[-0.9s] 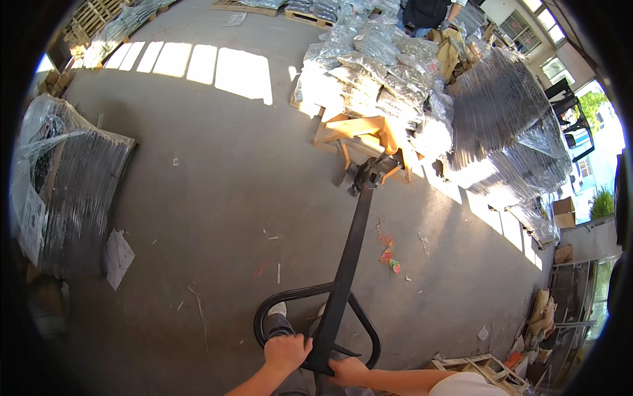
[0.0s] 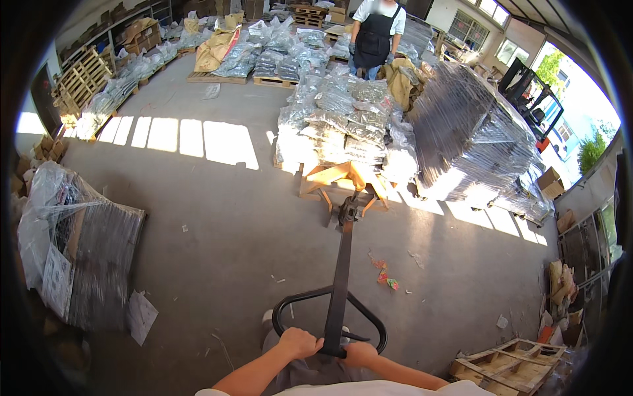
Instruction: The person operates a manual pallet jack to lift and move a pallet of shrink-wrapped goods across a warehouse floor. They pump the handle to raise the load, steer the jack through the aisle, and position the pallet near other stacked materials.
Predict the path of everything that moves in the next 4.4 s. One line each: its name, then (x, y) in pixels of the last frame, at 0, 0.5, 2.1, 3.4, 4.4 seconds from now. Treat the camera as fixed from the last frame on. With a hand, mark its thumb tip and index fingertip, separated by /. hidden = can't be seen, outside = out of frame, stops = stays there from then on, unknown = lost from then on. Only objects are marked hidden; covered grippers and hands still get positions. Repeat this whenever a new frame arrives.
orange pallet jack with black handle: (349, 205) (283, 215) (181, 292) outside (483, 338)
wooden pallet of plastic-bagged goods: (341, 124) (265, 133) (172, 214) outside (477, 228)
left hand: (322, 342)/(306, 348) (260, 271)/(253, 272) (136, 299)/(138, 293) unknown
right hand: (336, 360)/(345, 355) (279, 306)/(291, 300) (143, 335)/(149, 333) outside (502, 391)/(497, 392)

